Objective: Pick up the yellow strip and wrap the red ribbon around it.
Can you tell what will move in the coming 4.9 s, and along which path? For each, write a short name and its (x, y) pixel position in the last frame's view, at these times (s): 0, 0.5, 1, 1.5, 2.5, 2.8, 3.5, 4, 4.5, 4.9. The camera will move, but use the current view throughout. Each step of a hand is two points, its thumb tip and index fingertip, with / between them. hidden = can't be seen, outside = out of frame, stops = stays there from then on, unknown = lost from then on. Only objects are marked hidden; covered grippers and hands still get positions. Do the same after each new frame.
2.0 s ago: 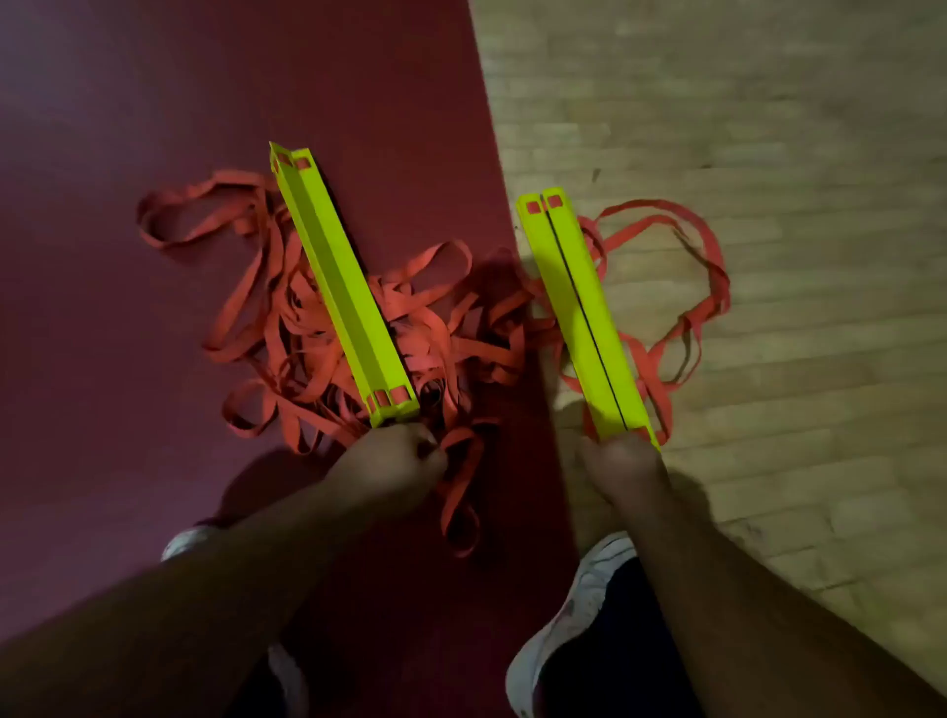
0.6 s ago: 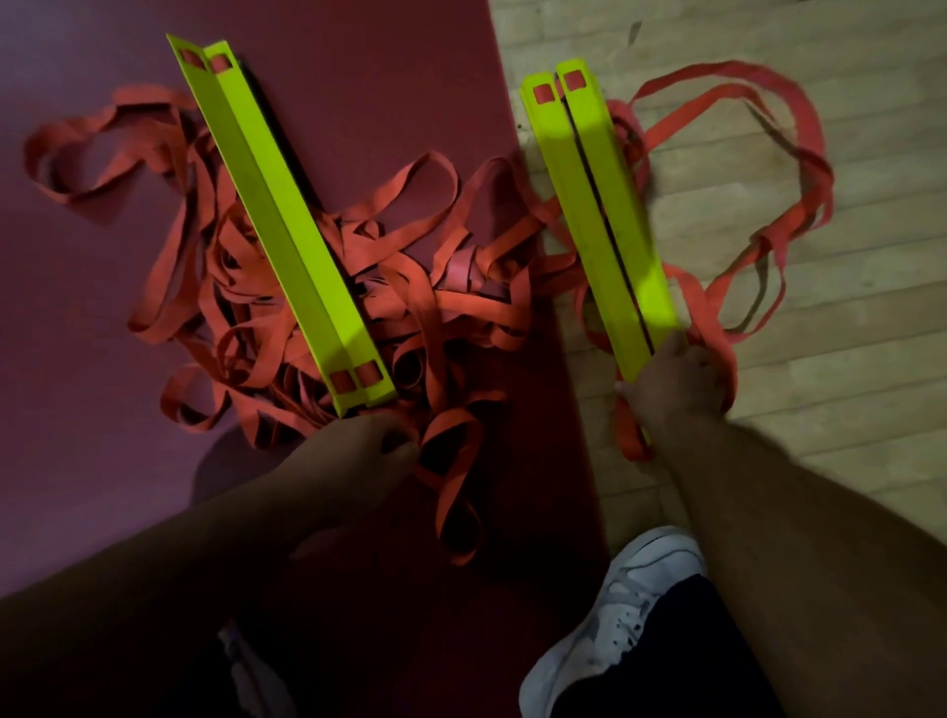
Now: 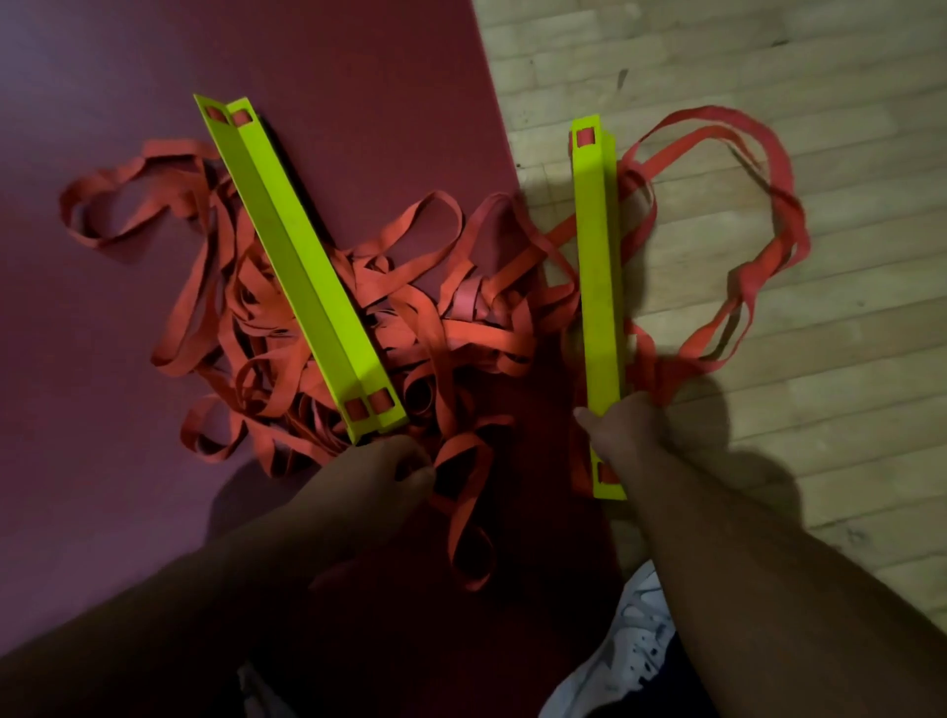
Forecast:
bundle of yellow plastic strips: (601, 303) (571, 321) outside hidden hidden hidden outside (168, 35) (239, 243) (124, 193)
long red ribbon: (411, 318) (411, 318) (411, 318) (411, 318) (417, 318) (416, 305) (340, 292) (354, 306) (356, 320) (349, 316)
left hand: (434, 469)/(434, 473) (385, 431)/(380, 442) unknown
right hand: (580, 408)/(633, 406) (551, 400)/(588, 392) unknown

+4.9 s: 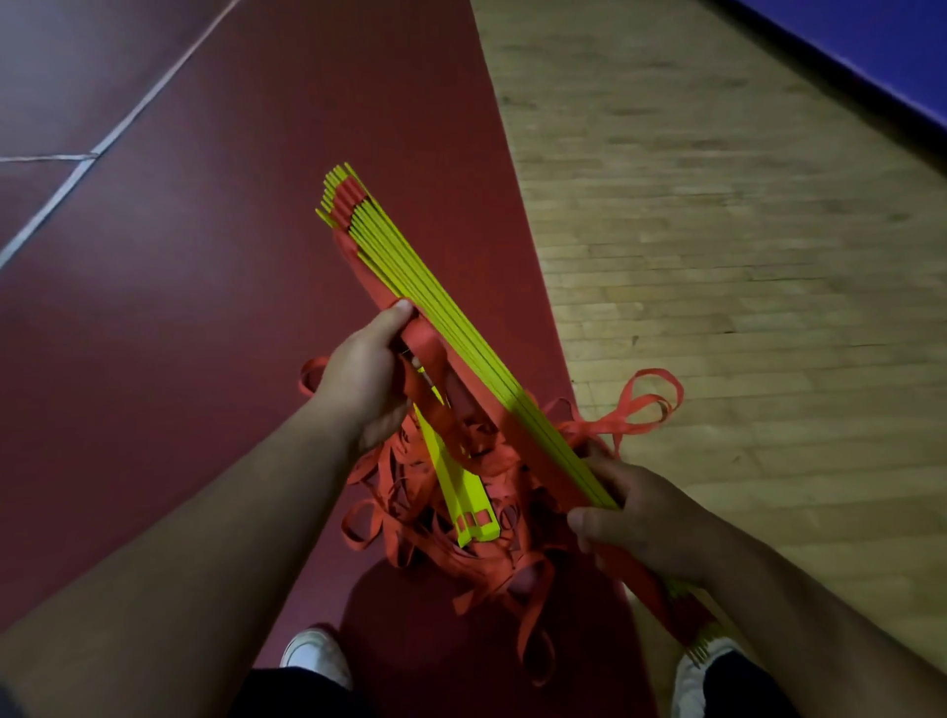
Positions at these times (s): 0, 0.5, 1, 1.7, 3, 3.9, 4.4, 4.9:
bundle of yellow plastic strips: (511, 400) (530, 411) (547, 453) (515, 430) (534, 421) (511, 438) (525, 443) (535, 421)
long red ribbon: (466, 459) (491, 463) (476, 475) (458, 468) (450, 465) (428, 454) (446, 464) (450, 463)
left hand: (414, 307)/(434, 323) (488, 328)/(492, 363) (460, 371)/(476, 406) (463, 325)/(440, 358) (460, 351)/(411, 391) (449, 308)/(425, 338) (482, 370)/(463, 413) (477, 336)/(472, 367)
right hand: (567, 519)/(551, 483) (524, 468)/(544, 438) (531, 477)/(535, 467) (520, 492)/(531, 435) (542, 477)/(568, 448) (500, 528)/(519, 447) (551, 552)/(524, 512) (538, 506)/(523, 451)

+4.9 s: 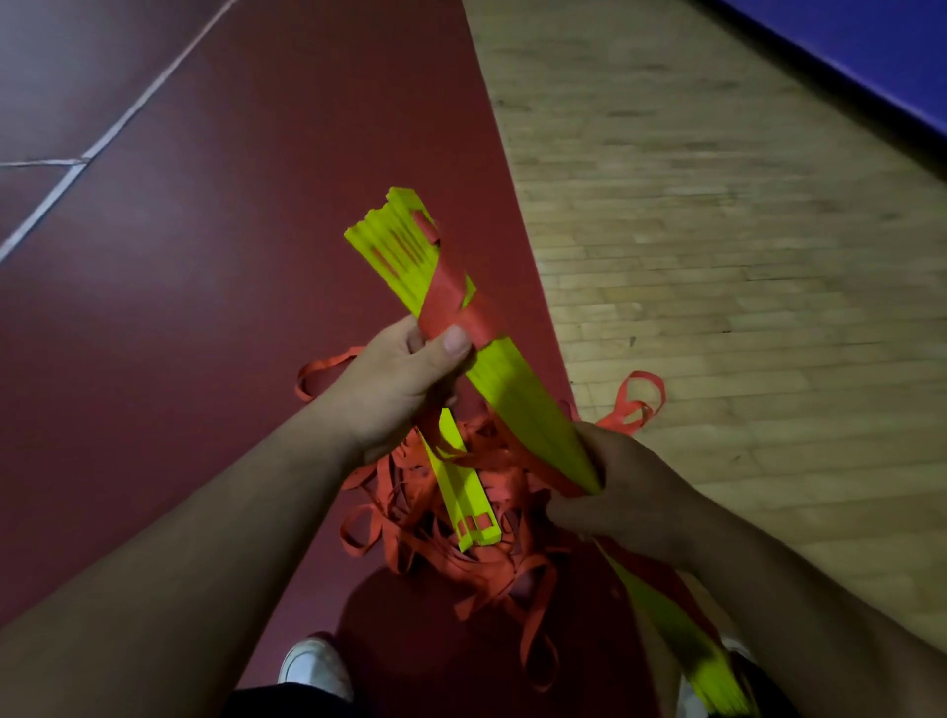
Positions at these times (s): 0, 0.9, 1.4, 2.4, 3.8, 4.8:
bundle of yellow plastic strips: (540, 422) (513, 375) (525, 352) (499, 387) (501, 375) (495, 384)
long red ribbon: (459, 466) (469, 465) (474, 461) (455, 436) (454, 476) (448, 473)
left hand: (483, 336)/(476, 368) (490, 286)/(486, 316) (457, 268)/(453, 306) (476, 299)/(482, 337) (467, 302)/(494, 324) (469, 329)/(487, 333)
right hand: (544, 508)/(528, 453) (505, 504)/(546, 386) (569, 441)/(593, 395) (536, 496)/(502, 461) (547, 508)/(524, 451) (561, 547)/(525, 489)

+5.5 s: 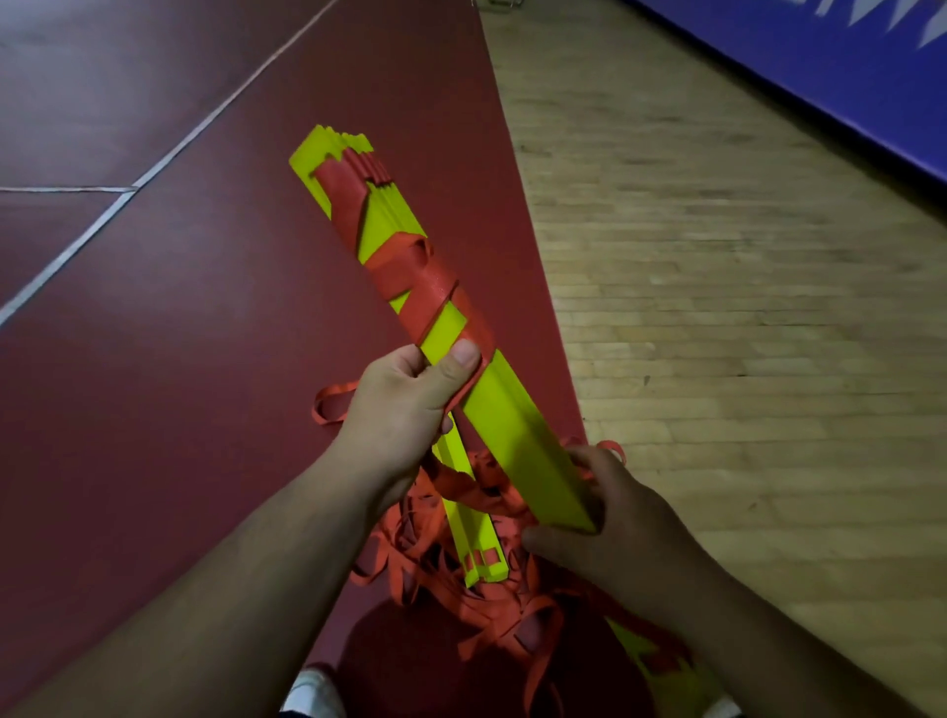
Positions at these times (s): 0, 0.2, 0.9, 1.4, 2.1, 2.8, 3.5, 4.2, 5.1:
bundle of yellow plastic strips: (500, 403) (503, 403) (506, 425) (523, 416) (502, 398) (497, 409) (490, 393) (510, 397) (510, 390)
left hand: (473, 340)/(466, 373) (483, 350)/(480, 362) (487, 361)/(486, 410) (484, 383)/(498, 368) (482, 362)/(474, 354) (465, 363)/(488, 389) (482, 340)/(458, 381) (477, 381)/(497, 371) (466, 360)/(471, 421)
right hand: (516, 537)/(542, 451) (530, 510)/(555, 462) (550, 544)/(525, 512) (562, 539)/(537, 476) (530, 543)/(552, 456) (546, 537)/(536, 493) (522, 544)/(539, 480) (546, 534)/(541, 498) (542, 523)/(548, 487)

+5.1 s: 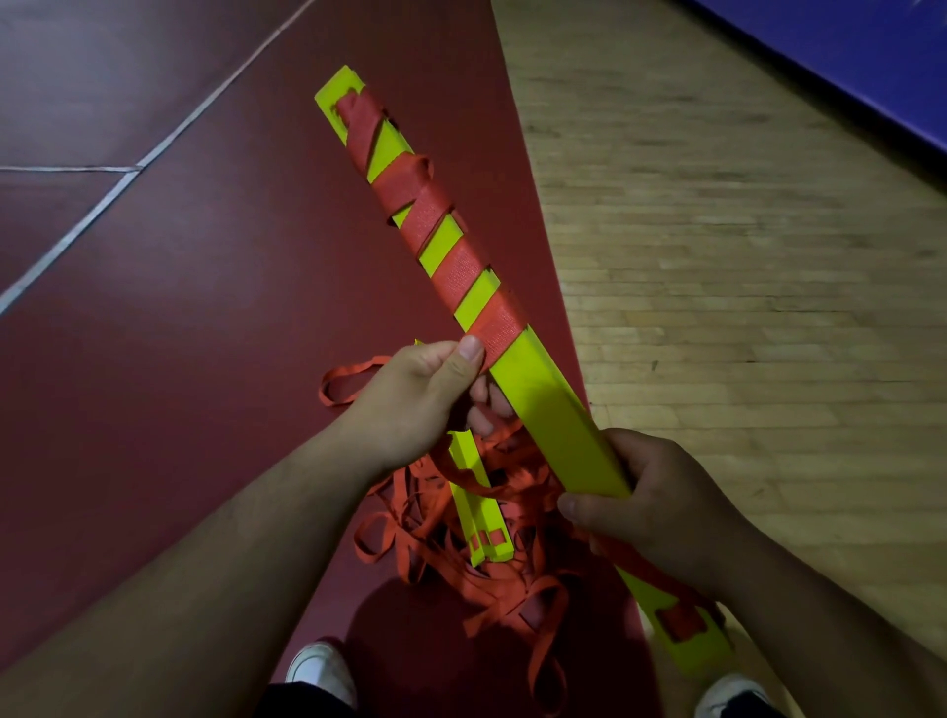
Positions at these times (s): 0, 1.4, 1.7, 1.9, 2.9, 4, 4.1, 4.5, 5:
bundle of yellow plastic strips: (521, 367) (514, 364) (528, 398) (508, 395) (515, 381) (517, 378) (511, 358) (473, 320) (463, 315)
long red ribbon: (462, 477) (477, 471) (478, 472) (472, 469) (478, 477) (480, 477) (479, 470) (483, 466) (478, 476)
left hand: (477, 336)/(481, 398) (497, 334)/(512, 357) (505, 351)/(513, 377) (498, 348)/(470, 388) (516, 354)/(508, 362) (509, 372)/(519, 361) (509, 358)/(505, 360) (502, 355)/(505, 353) (501, 352)/(504, 369)
right hand: (552, 500)/(559, 464) (568, 523)/(544, 500) (584, 516)/(521, 491) (536, 497)/(538, 423) (571, 511)/(528, 479) (570, 508)/(535, 476) (558, 485)/(540, 461) (530, 493)/(534, 448) (526, 492)/(548, 428)

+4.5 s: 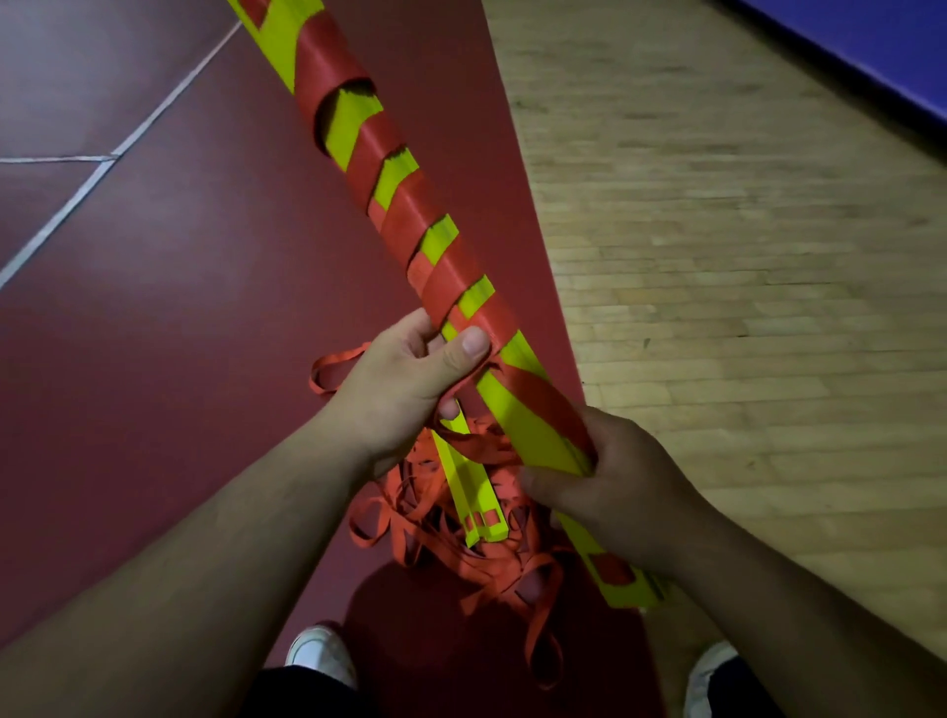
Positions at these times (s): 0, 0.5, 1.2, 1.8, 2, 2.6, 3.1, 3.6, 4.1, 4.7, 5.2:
bundle of yellow plastic strips: (451, 296) (441, 291) (460, 264) (439, 280) (449, 288) (462, 309) (446, 306) (468, 292) (490, 290) (503, 302) (500, 297)
long red ribbon: (466, 444) (461, 455) (455, 462) (458, 462) (461, 463) (453, 464) (456, 462) (459, 464) (453, 450) stops
left hand: (481, 330)/(486, 329) (480, 327)/(485, 345) (500, 351)/(501, 289) (508, 337)/(458, 311) (499, 335)/(465, 320) (483, 369)/(505, 338) (487, 343)/(493, 365) (496, 343)/(464, 374) (475, 339)/(459, 352) (499, 375)/(479, 357) (476, 349)/(461, 368)
right hand: (515, 470)/(519, 425) (509, 468)/(533, 404) (537, 483)/(516, 464) (527, 439)/(561, 408) (513, 459)/(566, 430) (526, 501)/(518, 483) (513, 475)/(536, 423) (540, 454)/(573, 396) (545, 440)/(583, 384) stops

